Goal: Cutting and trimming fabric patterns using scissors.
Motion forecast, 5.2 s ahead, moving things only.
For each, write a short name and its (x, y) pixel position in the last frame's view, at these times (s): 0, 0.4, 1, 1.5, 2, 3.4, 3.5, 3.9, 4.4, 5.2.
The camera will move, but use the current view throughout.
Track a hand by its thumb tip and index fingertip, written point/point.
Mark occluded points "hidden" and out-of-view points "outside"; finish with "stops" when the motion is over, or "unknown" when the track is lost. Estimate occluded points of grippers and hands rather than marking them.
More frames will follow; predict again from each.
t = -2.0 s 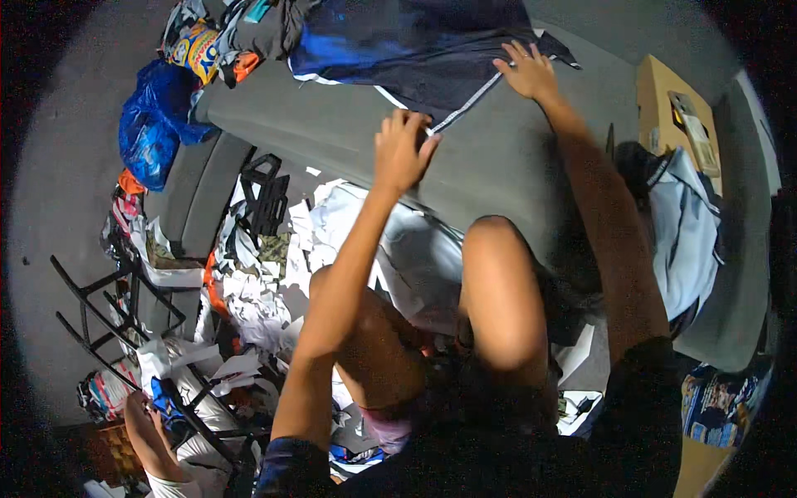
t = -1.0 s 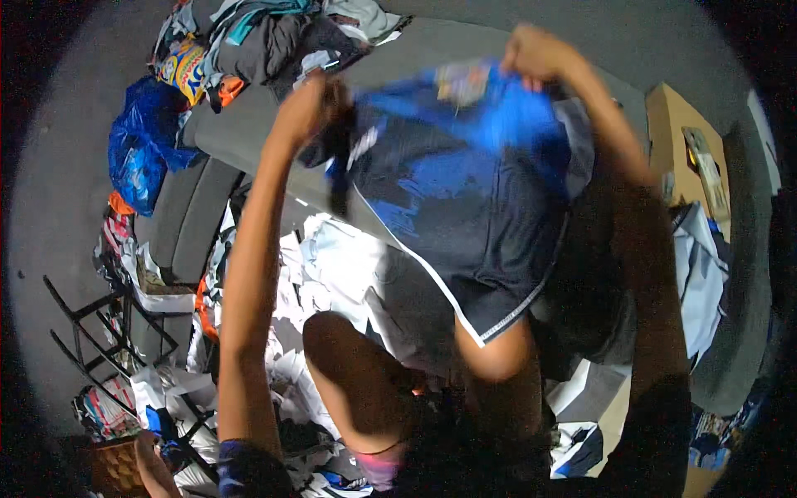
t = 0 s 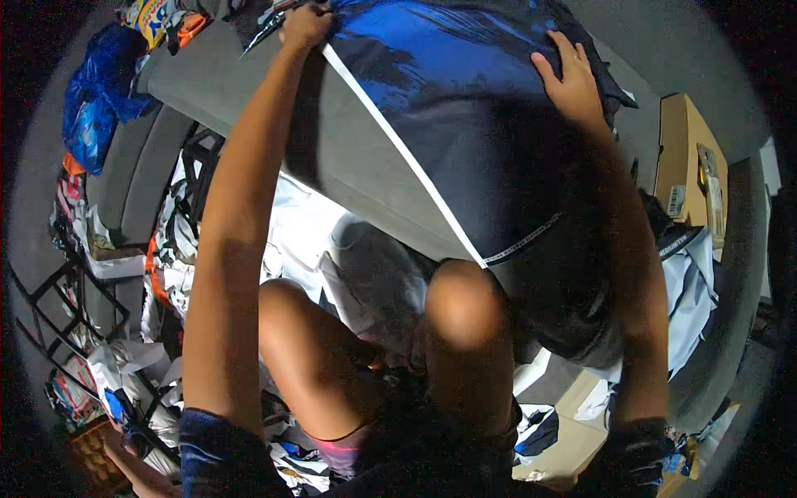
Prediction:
navy and blue jersey fabric panel: (455, 100) (460, 95) (503, 121) (470, 85) (492, 111) (495, 100) (486, 92) (489, 117) (494, 136) (501, 144)
large black-handled scissors: (634, 231) (634, 231) (634, 231) (634, 231) (620, 262) (488, 418) (466, 404) (485, 365) (467, 318) (468, 316)
left hand: (322, 19)/(309, 18) outside (474, 158)/(467, 114) (370, 33)/(370, 22) (417, 161)/(421, 112) (429, 195)/(430, 211) (428, 199)/(429, 215) (405, 204)/(403, 192) (410, 212)/(407, 201) (425, 207)/(411, 204)
right hand: (537, 58)/(548, 39) (548, 73)/(555, 53) (595, 269)/(595, 259) (599, 318)/(617, 290) (609, 304)/(618, 272) (506, 442)/(488, 411) (498, 427)/(482, 399) (486, 376)/(480, 360) (464, 341)/(463, 330) (453, 344)/(467, 328)

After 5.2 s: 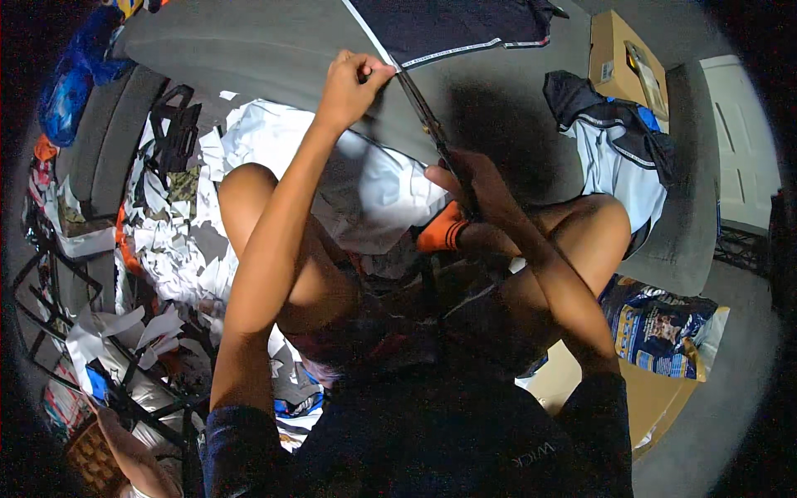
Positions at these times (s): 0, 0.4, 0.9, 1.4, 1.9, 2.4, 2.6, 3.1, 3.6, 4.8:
navy and blue jersey fabric panel: (448, 22) (446, 23) (447, 26) (446, 26) (448, 25) (441, 12) (438, 8) (441, 14) stops
left hand: (392, 72)/(380, 75) (389, 73)/(380, 75) (391, 76)/(381, 79) (391, 78)/(382, 78) (391, 78)/(382, 80) (386, 74)/(381, 77) (389, 71)/(381, 77) (394, 77)/(380, 81) (392, 75)/(378, 50) (396, 77)/(311, 80)
right hand: (430, 178)/(440, 179) (431, 180)/(439, 181) (432, 182)/(441, 186) (433, 181)/(444, 181) (435, 186)/(444, 183) (442, 178)/(443, 160) (431, 165)/(435, 165) (440, 172)/(437, 164) (426, 164)/(436, 160) (424, 171)/(437, 171)

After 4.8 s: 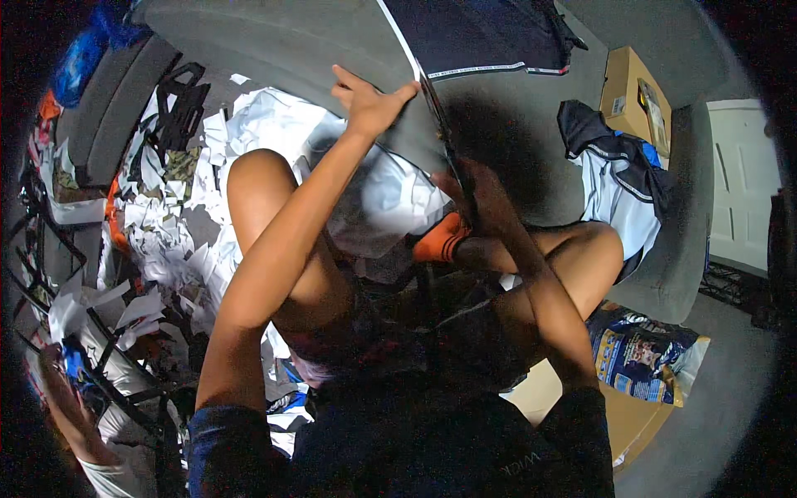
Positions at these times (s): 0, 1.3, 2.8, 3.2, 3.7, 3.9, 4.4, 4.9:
large black-handled scissors: (447, 139) (449, 140) (444, 120) (440, 110) (441, 107) (441, 107) (441, 107) (438, 100)
right hand: (437, 181)/(447, 183) (452, 193)/(461, 171) (441, 157)/(457, 175) (444, 144)/(457, 174) (437, 135)/(454, 164) (437, 134)/(455, 163) (440, 134)/(457, 169) (449, 125)/(451, 155)

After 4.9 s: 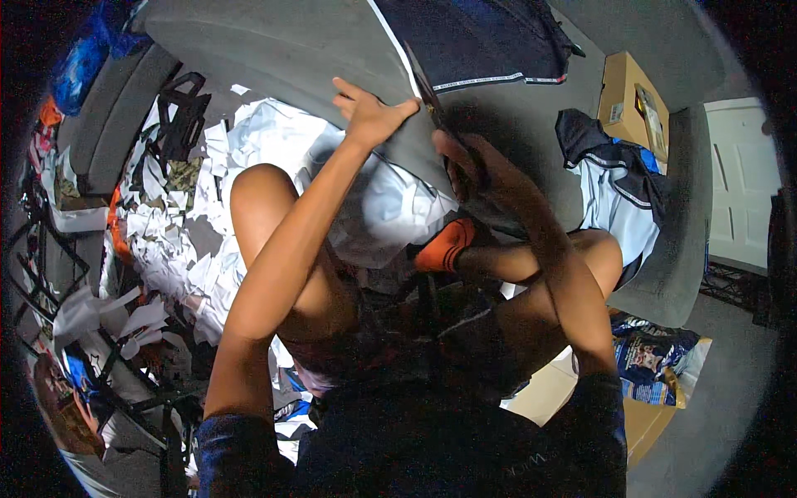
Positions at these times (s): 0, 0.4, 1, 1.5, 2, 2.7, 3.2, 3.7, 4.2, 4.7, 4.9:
navy and blue jersey fabric panel: (468, 37) (468, 39) (468, 38) (467, 36) (465, 27) (463, 35) (469, 38) (476, 55) stops
large black-handled scissors: (437, 113) (430, 101) (433, 100) (435, 111) (470, 177) (488, 170) (508, 157) (481, 176) (471, 147) (467, 144) (464, 141)
left hand: (417, 102)/(333, 88) (417, 101)/(333, 86) (416, 103)/(333, 86) (415, 102)/(335, 86) (407, 92)/(396, 83) (400, 96)/(390, 94) (469, 114)/(464, 107) (412, 100)/(403, 97) (420, 94)/(413, 92) stops
right hand: (448, 138)/(451, 168) (429, 131)/(442, 155) (441, 115)/(439, 138) (436, 144)/(445, 166) (484, 232)/(480, 231) (506, 215)/(489, 221) (520, 203)/(504, 201) (487, 214)/(476, 209) (481, 191)/(482, 189) (480, 188)/(476, 182) (477, 180)/(474, 185)

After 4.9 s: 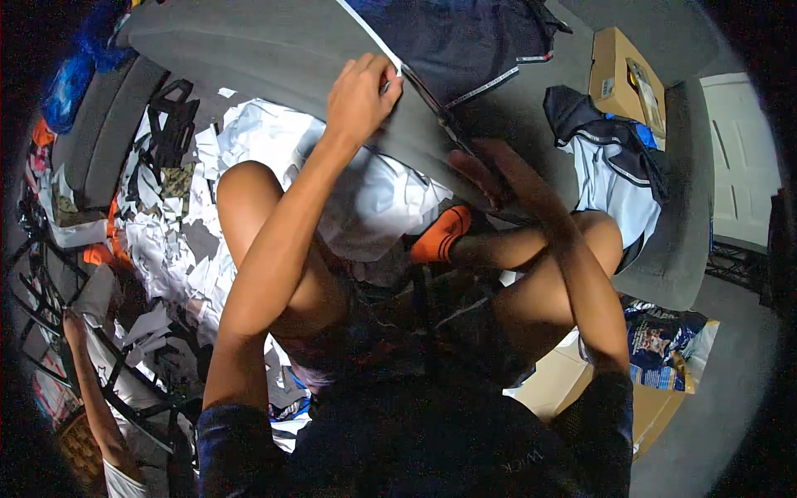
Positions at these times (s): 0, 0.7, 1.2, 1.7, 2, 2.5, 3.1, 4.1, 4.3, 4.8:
navy and blue jersey fabric panel: (451, 37) (452, 37) (452, 36) (449, 33) (448, 30) (452, 29) (452, 31) (450, 26) (455, 17) outside
large black-handled scissors: (447, 124) (443, 116) (438, 112) (442, 112) (444, 109) (438, 100) (431, 94) (426, 92) (426, 92) (508, 168)
left hand: (394, 82)/(389, 80) (393, 80)/(389, 76) (392, 80)/(389, 76) (395, 82)/(387, 77) (385, 55)/(365, 40) (398, 72)/(362, 23) stops
right hand: (463, 164)/(461, 169) (454, 156)/(460, 170) (450, 149)/(462, 169) (463, 143)/(467, 166) (468, 140)/(462, 161) (466, 123)/(452, 142) (444, 126)/(440, 135) (441, 124)/(438, 133) (444, 120)/(443, 140) (491, 215)/(492, 222)

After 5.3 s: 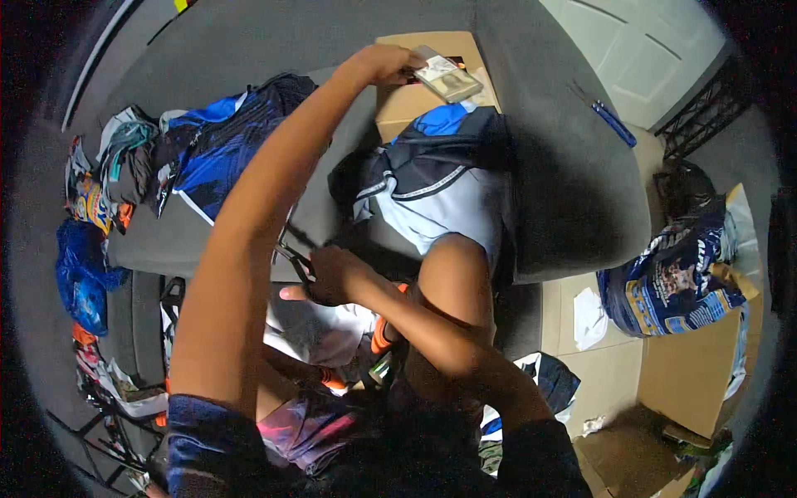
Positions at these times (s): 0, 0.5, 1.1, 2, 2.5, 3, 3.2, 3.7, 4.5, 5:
navy and blue jersey fabric panel: (230, 156) (230, 156) (230, 156) (230, 156) (230, 156) (201, 212) (187, 246) (209, 220) (237, 229) (254, 226)
large black-handled scissors: (296, 259) (284, 255) (293, 252) (335, 275) (288, 256) (261, 361) (253, 387) (275, 334) (498, 382) (317, 295)
smartphone in clear case: (445, 75) (440, 76) (474, 68) (442, 73) (418, 78) stops
left hand: (410, 74)/(416, 67) (408, 70)/(416, 64) (461, 55)/(483, 51) (421, 78)/(446, 68) (251, 263)/(247, 264) (272, 280)/(274, 286) (194, 290)/(202, 285) (253, 269)/(249, 265) (297, 264)/(297, 267) (293, 285)/(293, 296)
right hand: (287, 297)/(323, 279) (285, 300)/(318, 282) (287, 292)/(322, 275) (321, 278)/(323, 277) (308, 277)/(315, 286) (290, 402)/(300, 389) (281, 432)/(289, 408) (308, 378)/(306, 362) (498, 374)/(488, 347) (337, 327)/(338, 325)

